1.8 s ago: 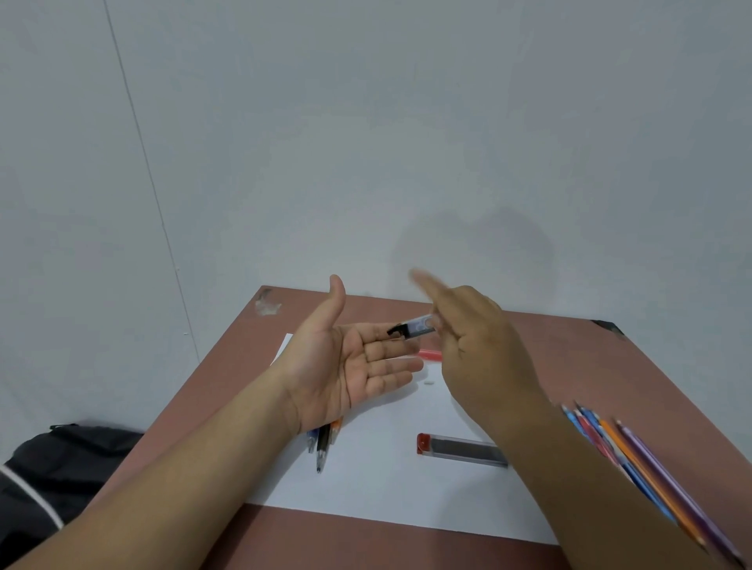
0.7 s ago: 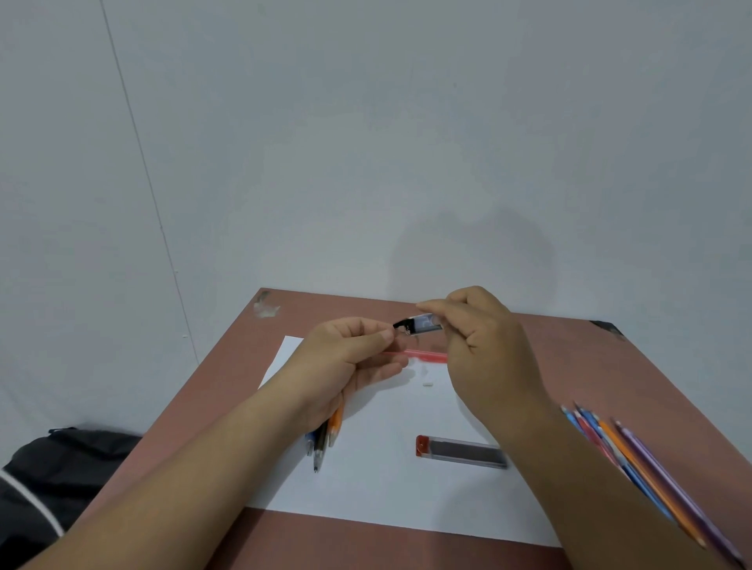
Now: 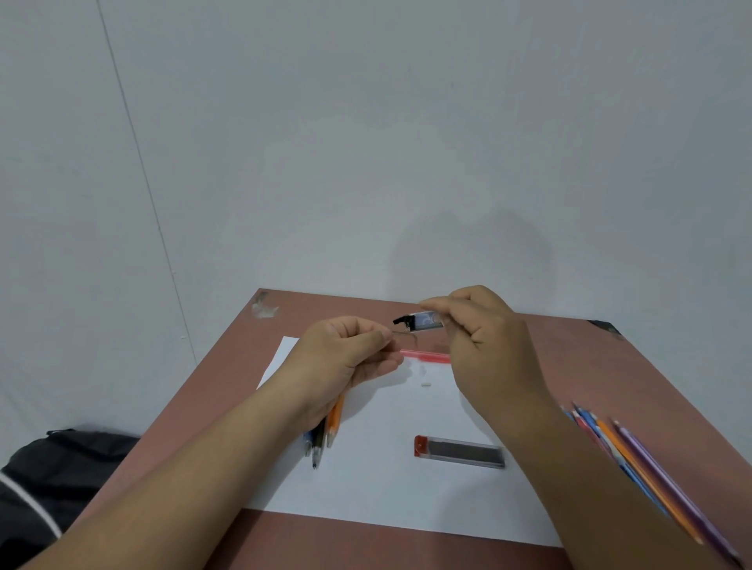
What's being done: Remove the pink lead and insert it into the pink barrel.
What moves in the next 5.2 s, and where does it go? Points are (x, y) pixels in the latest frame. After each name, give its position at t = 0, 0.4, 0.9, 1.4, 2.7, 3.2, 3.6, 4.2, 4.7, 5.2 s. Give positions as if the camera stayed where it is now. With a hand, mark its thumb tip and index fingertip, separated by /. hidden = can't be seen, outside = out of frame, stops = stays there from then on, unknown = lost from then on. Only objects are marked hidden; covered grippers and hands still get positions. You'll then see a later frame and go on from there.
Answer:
clear lead case with black cap: (428, 321) (446, 313) (460, 319) (442, 317) (380, 418) (378, 432) stops
pink mechanical pencil: (418, 355) (418, 355) (418, 355) (418, 355) (418, 355) (418, 355) (418, 355) (418, 355) (418, 355) (445, 354)
thin pencil lead: (396, 331) (374, 330) (373, 332) hidden hidden hidden (394, 331) (401, 333) (461, 301) (470, 293)
left hand: (383, 334)/(391, 343) (349, 315)/(357, 325) (343, 313)/(351, 323) (336, 308)/(346, 318) (339, 303)/(345, 320) (352, 309)/(355, 325) (373, 322)/(374, 332) (385, 328)/(387, 337) (411, 353)/(415, 346) (402, 347)/(418, 340)
right hand: (454, 314)/(424, 298) (471, 308)/(444, 297) (464, 321)/(448, 322) (442, 315)/(455, 262) (372, 414)/(358, 368) (379, 380)/(380, 355) (420, 336)/(409, 333) (421, 339)/(412, 340) (469, 312)/(464, 318) (474, 307)/(466, 307)

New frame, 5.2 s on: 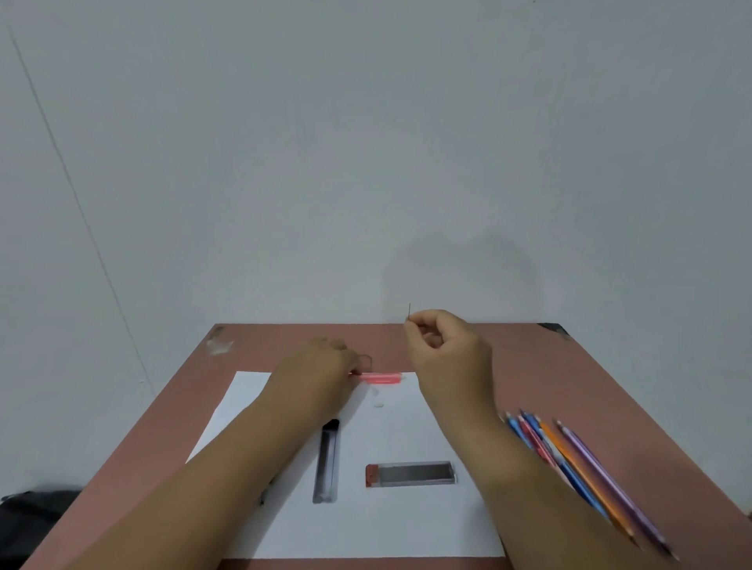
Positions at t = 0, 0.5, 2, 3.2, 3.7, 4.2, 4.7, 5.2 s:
pink mechanical pencil: (371, 377) (338, 342) (335, 345) (310, 333) (318, 336) (320, 339) (322, 347) (319, 345)
thin pencil lead: (409, 311) (387, 309) (370, 327) hidden hidden hidden hidden hidden
tiny white pencil eraser: (377, 405) (377, 405) (377, 405) (378, 405) (382, 327) (378, 335) hidden hidden
left hand: (354, 370)/(371, 360) (334, 345)/(349, 342) (342, 352)/(359, 346) (321, 334)/(333, 336) (317, 341)/(336, 335) stops
right hand: (414, 325)/(406, 326) (401, 314)/(398, 310) (380, 335)/(374, 326) (388, 395)/(385, 410) (389, 331)/(388, 335) (386, 341)/(381, 348) (390, 359)/(388, 370) (375, 346)/(379, 332)

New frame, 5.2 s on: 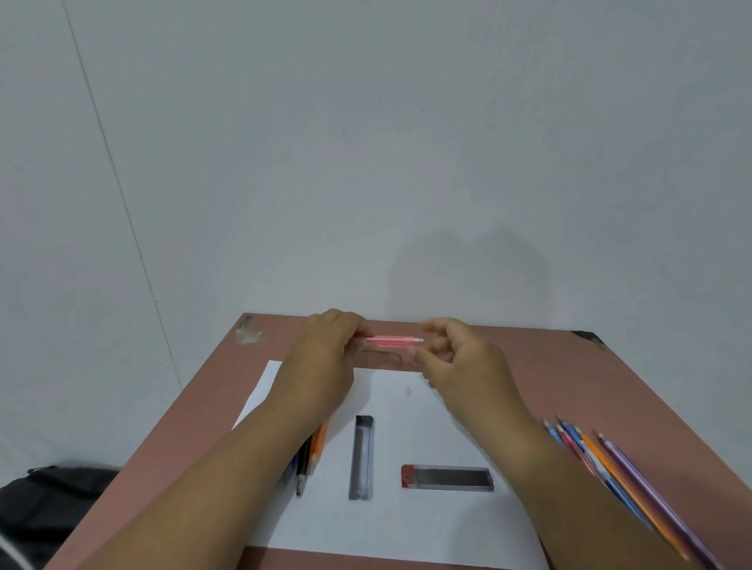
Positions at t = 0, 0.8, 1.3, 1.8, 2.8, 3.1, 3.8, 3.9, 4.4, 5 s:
pink mechanical pencil: (381, 341) (377, 336) (383, 339) (412, 341) (469, 354) stops
small clear pencil cap: (409, 390) (420, 334) (420, 339) hidden hidden hidden hidden hidden hidden hidden
left hand: (348, 337)/(369, 336) (346, 335)/(365, 333) (354, 338)/(372, 335) (387, 349)/(402, 340) (392, 321)/(431, 365) (391, 320)/(430, 370) (393, 318)/(427, 375) (394, 314)/(427, 374) (393, 324)/(427, 376) (396, 323)/(426, 375)
right hand: (412, 345)/(416, 331) (426, 333)/(426, 332) (424, 335)/(421, 332) (443, 316)/(419, 331) (521, 318)/(513, 337) stops

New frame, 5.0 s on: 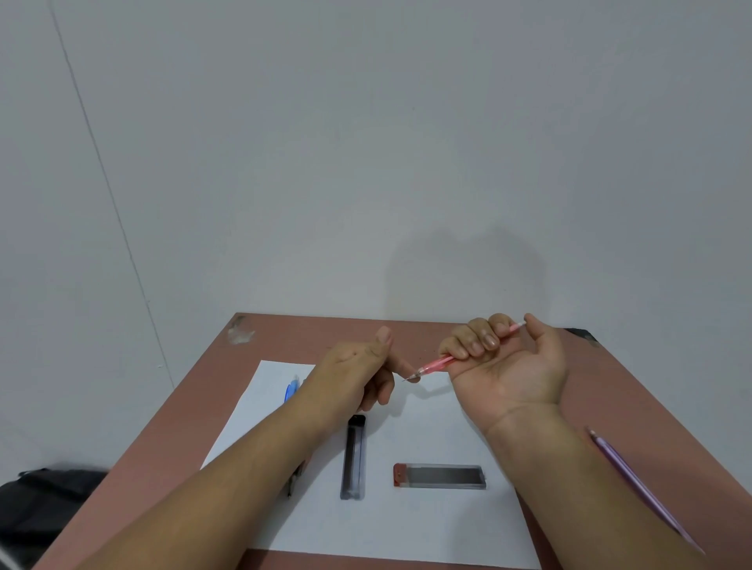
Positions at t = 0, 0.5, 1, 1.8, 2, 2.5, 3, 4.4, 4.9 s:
pink mechanical pencil: (462, 353) (462, 352) (461, 351) (462, 352) (461, 353) (461, 354) (465, 353) (445, 321) (530, 349)
left hand: (387, 322)/(418, 374) (388, 326)/(418, 370) (388, 330)/(417, 374) (389, 331)/(419, 376) (388, 330)/(418, 373) (401, 342)/(417, 376) (391, 382)/(414, 375) (413, 371)/(416, 381) (543, 464)/(543, 426)
right hand: (516, 315)/(505, 337) (518, 316)/(505, 337) (513, 314)/(504, 336) (516, 314)/(506, 336) (513, 318)/(505, 337) (512, 320)/(506, 336) (514, 321)/(511, 337) (438, 310)/(430, 299) (527, 356)/(516, 360)

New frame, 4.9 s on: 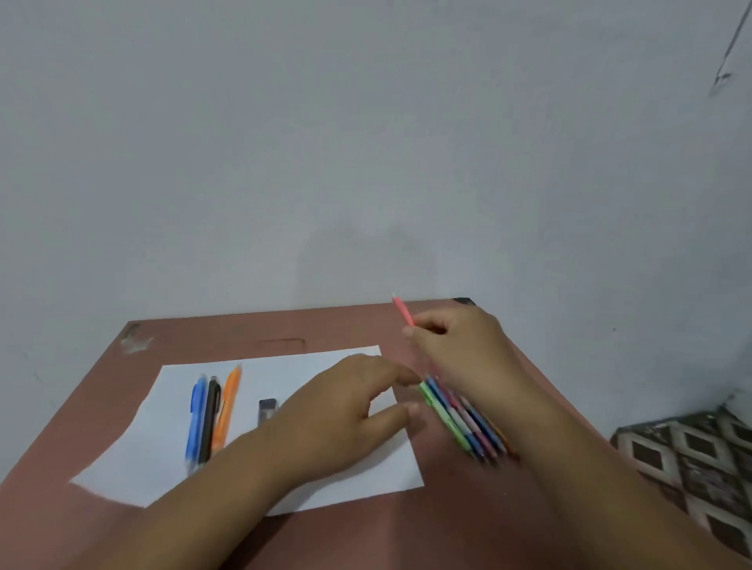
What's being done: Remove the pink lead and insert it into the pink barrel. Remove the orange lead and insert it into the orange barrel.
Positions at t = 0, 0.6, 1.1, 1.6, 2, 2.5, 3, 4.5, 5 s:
pink mechanical pencil: (407, 315) (500, 399) (479, 391) (485, 409) stops
orange mechanical pencil: (227, 409) (227, 409) (227, 409) (227, 409) (227, 409) (238, 409) (248, 338) (237, 340) (239, 343)
small clear pencil cap: hidden hidden hidden hidden hidden hidden (288, 330) (302, 365) (304, 368)
left hand: (418, 403)/(422, 375) (505, 463)/(486, 415) (469, 448)/(460, 404) (244, 416)/(233, 381) (206, 436)/(201, 397) (230, 372)/(209, 398) (217, 338)/(232, 349) (227, 353)/(231, 357) (229, 354)/(231, 360)
right hand: (407, 321)/(400, 326) (506, 395)/(492, 393) (482, 386)/(485, 406) (342, 373)/(331, 371) (257, 379)/(240, 387) (286, 369)/(263, 381) (292, 332)/(286, 325) (309, 370)/(298, 363) (302, 353)/(296, 345)

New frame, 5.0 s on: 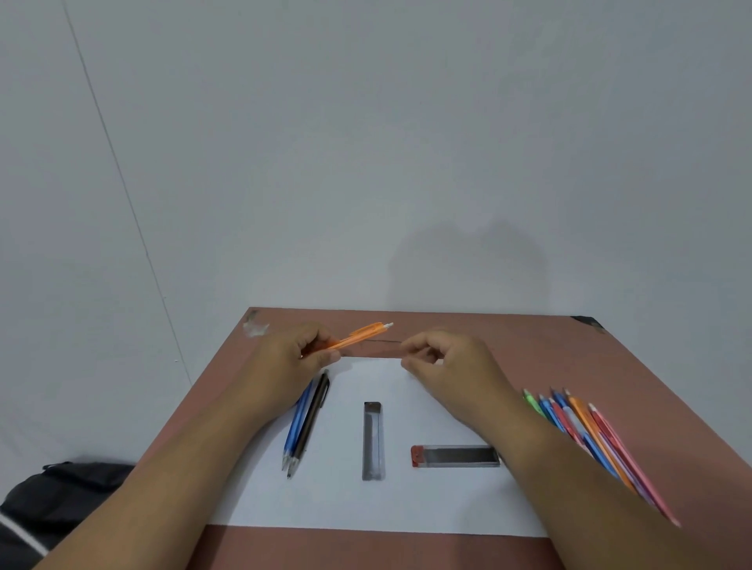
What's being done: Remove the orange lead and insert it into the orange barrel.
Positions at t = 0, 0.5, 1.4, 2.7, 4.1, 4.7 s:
clear lead case with black cap: (372, 441) (372, 441) (372, 441) (372, 441) (375, 361) (363, 370)
orange mechanical pencil: (349, 341) (359, 348) (356, 343) (388, 363) (387, 360) hidden
tiny white pencil eraser: (390, 324) (401, 340) (412, 394) stops
left hand: (336, 350)/(339, 356) (342, 357)/(346, 355) (342, 354)/(344, 355) (346, 355)/(350, 362) (351, 331)/(362, 338) (365, 359)/(383, 359)
right hand: (406, 359)/(402, 349) (410, 337)/(405, 342) (427, 380)/(423, 391) (427, 354)/(421, 341) (366, 410)/(373, 307) (377, 365)/(371, 329)

